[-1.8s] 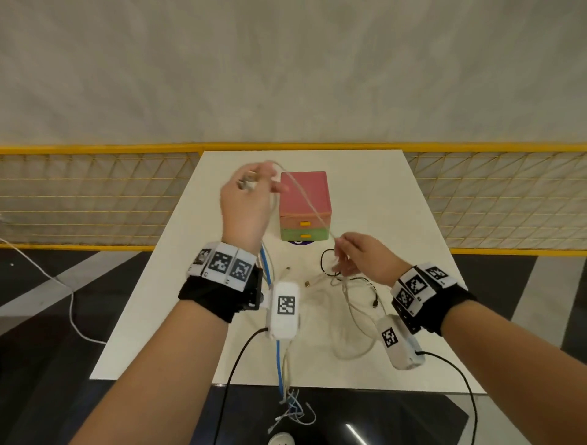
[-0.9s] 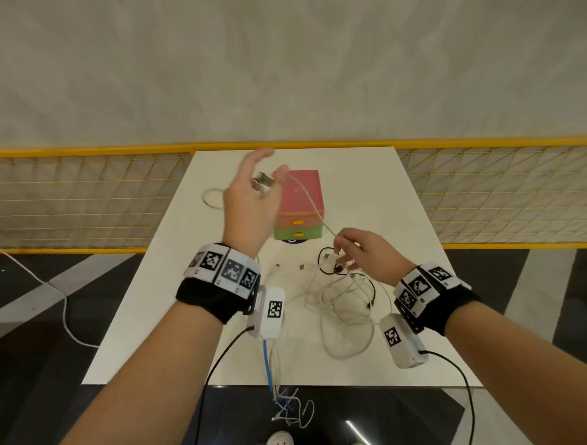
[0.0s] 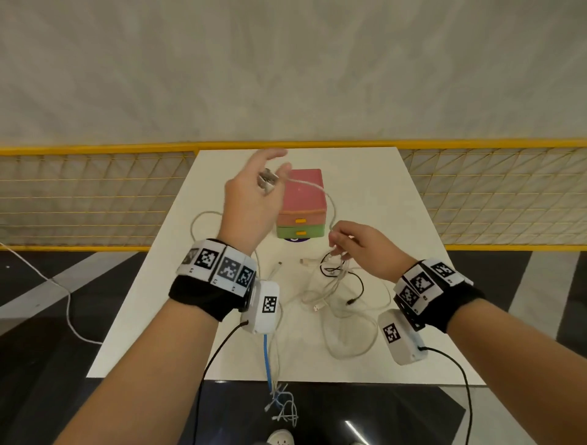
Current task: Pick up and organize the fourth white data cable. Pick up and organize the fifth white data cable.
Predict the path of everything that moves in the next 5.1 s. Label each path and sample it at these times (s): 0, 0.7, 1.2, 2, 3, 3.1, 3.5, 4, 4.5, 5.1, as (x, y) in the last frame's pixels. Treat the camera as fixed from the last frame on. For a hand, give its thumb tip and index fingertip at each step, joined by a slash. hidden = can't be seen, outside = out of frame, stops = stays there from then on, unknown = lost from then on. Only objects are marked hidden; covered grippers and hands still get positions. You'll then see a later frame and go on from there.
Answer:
bundle of white and blue cables: (270, 358) (272, 376) (277, 371) (261, 294) (265, 298) (250, 301) (236, 311) (231, 311) (257, 282) (273, 371)
white data cable: (326, 193) (331, 217) (309, 199) (308, 336) (292, 314) (279, 319) (254, 306) (249, 309) hidden hidden
white data cable: (344, 312) (344, 312) (344, 312) (344, 312) (344, 312) (344, 312) (269, 274) (262, 289) (277, 258) (333, 218)
left hand: (288, 163)/(288, 155) (333, 215)/(330, 198) (275, 158)/(280, 169) (305, 201)/(305, 199) (282, 197)/(271, 217) (264, 207)/(247, 227) (254, 233)/(238, 246) (242, 236)/(230, 248) (263, 190)/(269, 202) (337, 215)/(333, 219)
right hand: (334, 233)/(333, 247) (335, 214)/(333, 233) (337, 233)/(336, 242) (323, 317)/(329, 322) (293, 315)/(277, 315) (312, 309)/(288, 306) (273, 297)/(273, 294) (272, 302)/(272, 291) (297, 279)/(294, 292) (339, 211)/(332, 230)

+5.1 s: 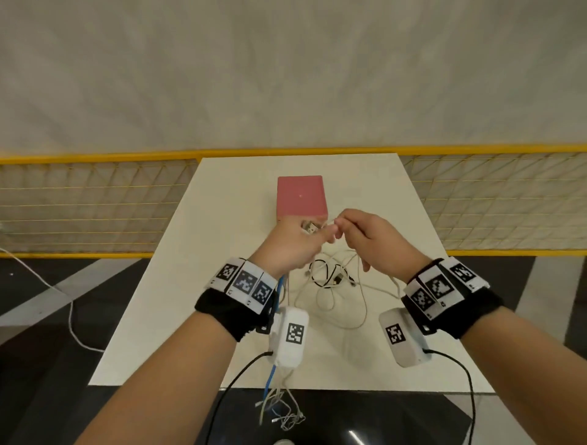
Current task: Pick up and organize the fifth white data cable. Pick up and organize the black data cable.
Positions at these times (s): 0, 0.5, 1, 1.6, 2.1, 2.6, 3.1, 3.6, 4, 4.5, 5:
bundle of white and blue cables: (275, 378) (278, 381) (273, 366) (271, 354) (270, 367) (263, 297) (283, 300) (286, 304) (269, 313) (257, 315) (272, 311)
white data cable: (334, 225) (336, 228) (316, 194) (307, 193) (319, 214) (325, 259) (327, 337) hidden hidden hidden hidden
white data cable: (360, 307) (360, 307) (360, 307) (360, 307) (360, 307) (360, 307) (360, 307) (360, 307) (360, 307) (349, 247) (277, 230)
left hand: (338, 221)/(334, 226) (331, 212)/(326, 191) (265, 171)/(262, 166) (255, 150)/(254, 167) (303, 193)/(301, 202) (304, 210)/(306, 213) (322, 210)/(320, 228) (316, 212)/(312, 225) (295, 229)/(290, 241) (278, 237)/(273, 249) (299, 233)/(300, 235)
right hand: (340, 218)/(333, 236) (343, 221)/(344, 236) (343, 219)/(343, 233) (348, 223)/(347, 237) (324, 229)/(320, 230) (326, 276)/(321, 270) (309, 279)/(295, 271) (278, 322)/(278, 329) (330, 285)/(319, 287) (301, 295)/(308, 294) (294, 273)/(297, 273)

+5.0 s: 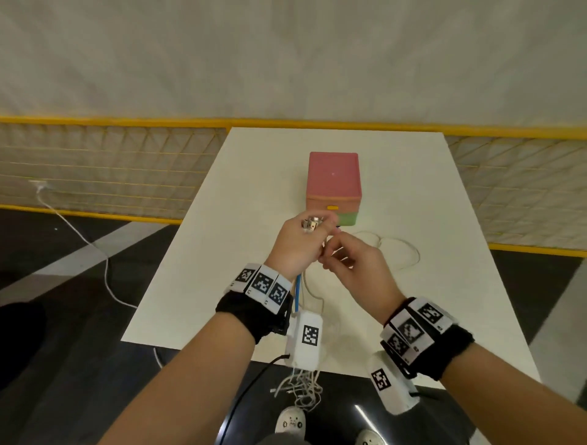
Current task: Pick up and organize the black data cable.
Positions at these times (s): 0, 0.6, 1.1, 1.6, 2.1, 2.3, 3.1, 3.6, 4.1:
bundle of white and blue cables: (299, 294) (299, 342) (306, 357) (301, 356) (295, 334) (296, 346) (296, 352) (297, 362) (302, 298)
white data cable: (390, 240) (368, 236) (405, 200) (393, 188) (363, 174) (402, 168) (388, 200) (372, 256) hidden
left hand: (334, 215)/(335, 217) (288, 136)/(293, 148) (355, 178)/(353, 193) (382, 188)/(378, 167) (286, 132)/(281, 143) (360, 179)/(348, 126) (341, 182)/(339, 191) (335, 192)/(334, 156) (360, 209)/(352, 210)
right hand: (325, 257)/(328, 257) (389, 260)/(385, 277) (393, 191)/(389, 208) (375, 183)/(373, 195) (408, 213)/(403, 228) (395, 210)/(389, 224) (405, 249)/(391, 243) (365, 240)/(351, 221) (320, 271)/(320, 264)

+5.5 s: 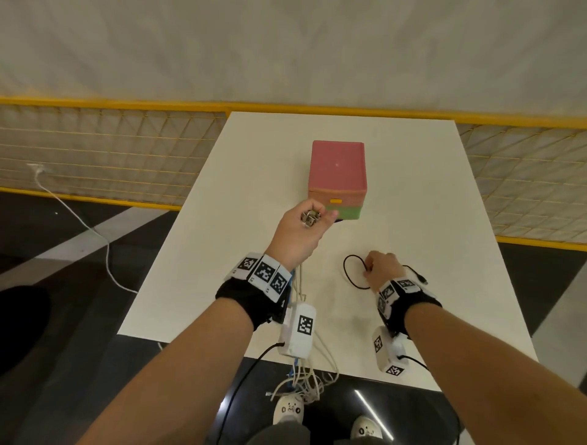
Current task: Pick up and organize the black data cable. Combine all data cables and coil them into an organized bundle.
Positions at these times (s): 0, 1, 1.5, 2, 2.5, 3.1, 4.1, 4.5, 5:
bundle of white and blue cables: (300, 289) (318, 277) (330, 291) (351, 304) (391, 347) (354, 230) (353, 202) (416, 242) (351, 138)
short black data cable: (362, 273) (365, 276) (360, 237) (322, 277) (350, 313) (359, 224) (349, 183) (367, 174) (265, 65)
left hand: (334, 211)/(326, 219) (347, 171)/(348, 182) (390, 195)/(377, 195) (382, 138)/(358, 194) (392, 225)/(403, 205) (295, 149)/(295, 152) (318, 156)/(328, 146) (386, 186)/(364, 175) (302, 68)/(269, 118)
right hand: (368, 270)/(369, 265) (371, 244)/(361, 260) (324, 255)/(322, 216) (323, 225)/(344, 257) (355, 245)/(366, 267) (385, 256)/(401, 282) (371, 200)/(389, 231) (361, 189)/(362, 197) (392, 227)/(391, 234)

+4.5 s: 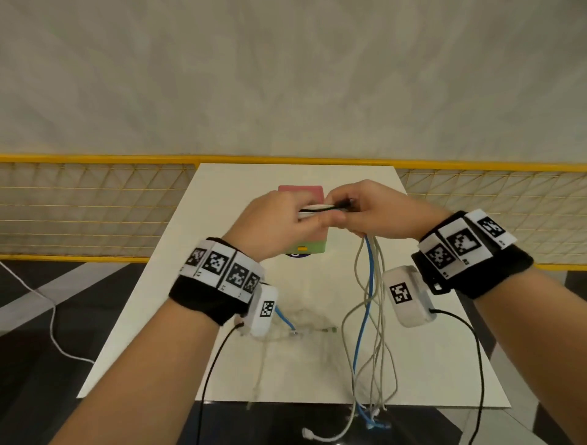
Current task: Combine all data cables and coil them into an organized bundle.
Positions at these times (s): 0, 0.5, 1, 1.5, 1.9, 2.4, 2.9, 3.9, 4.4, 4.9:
bundle of white and blue cables: (369, 257) (310, 180) (312, 164) (331, 269) (329, 224) (326, 248) (327, 237) (347, 286) (348, 285) (373, 293)
short black data cable: (326, 207) (241, 129) (249, 147) (310, 189) (346, 214) hidden hidden (325, 301) (328, 302) (359, 302)
left hand: (340, 214)/(323, 209) (270, 132)/(246, 167) (278, 146)/(260, 180) (319, 242)/(322, 246) (320, 244)/(308, 248) (301, 245)/(301, 248) (314, 242)/(324, 234) (347, 202)/(344, 211) (354, 201)/(342, 215) (373, 258)/(372, 214)
right hand: (322, 218)/(324, 224) (352, 252)/(352, 259) (374, 212)/(349, 209) (325, 248)/(306, 200) (367, 213)/(351, 200) (337, 266)/(335, 198) (343, 239)/(331, 234) (328, 235)/(325, 242) (325, 231)/(324, 239) (329, 247)/(323, 256)

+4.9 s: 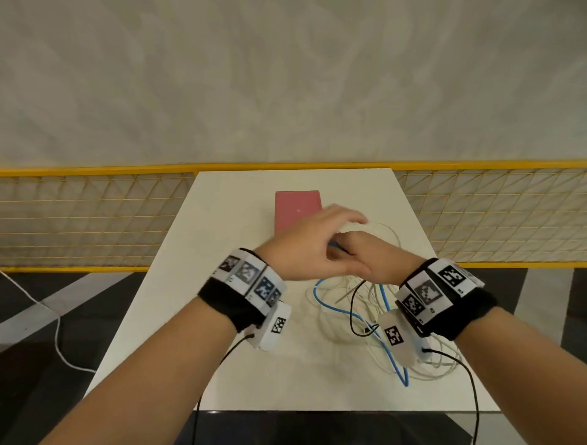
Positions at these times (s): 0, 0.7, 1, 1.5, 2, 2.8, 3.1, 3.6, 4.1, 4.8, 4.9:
bundle of white and blue cables: (367, 298) (337, 205) (322, 194) (300, 219) (300, 246) (309, 212) (323, 212) (294, 206) (281, 215) (304, 227) (299, 223)
short black data cable: (353, 307) (326, 200) (315, 198) hidden hidden hidden hidden hidden hidden hidden hidden
left hand: (366, 263)/(364, 218) (310, 192)/(324, 208) (352, 209)/(349, 217) (276, 174)/(301, 193) (301, 186)/(296, 205) (325, 207)/(310, 227) (357, 201)/(331, 233) (293, 176)/(301, 198) (299, 168)/(295, 196) (322, 234)/(311, 239) (316, 221)/(312, 231)
right hand: (322, 253)/(317, 262) (343, 222)/(347, 244) (330, 222)/(324, 237) (320, 243)/(312, 223) (331, 243)/(334, 252) (343, 229)/(348, 243) (328, 217)/(325, 230) (313, 237)/(316, 214) (309, 257)/(304, 254) (325, 221)/(318, 209) (324, 217)/(318, 210)

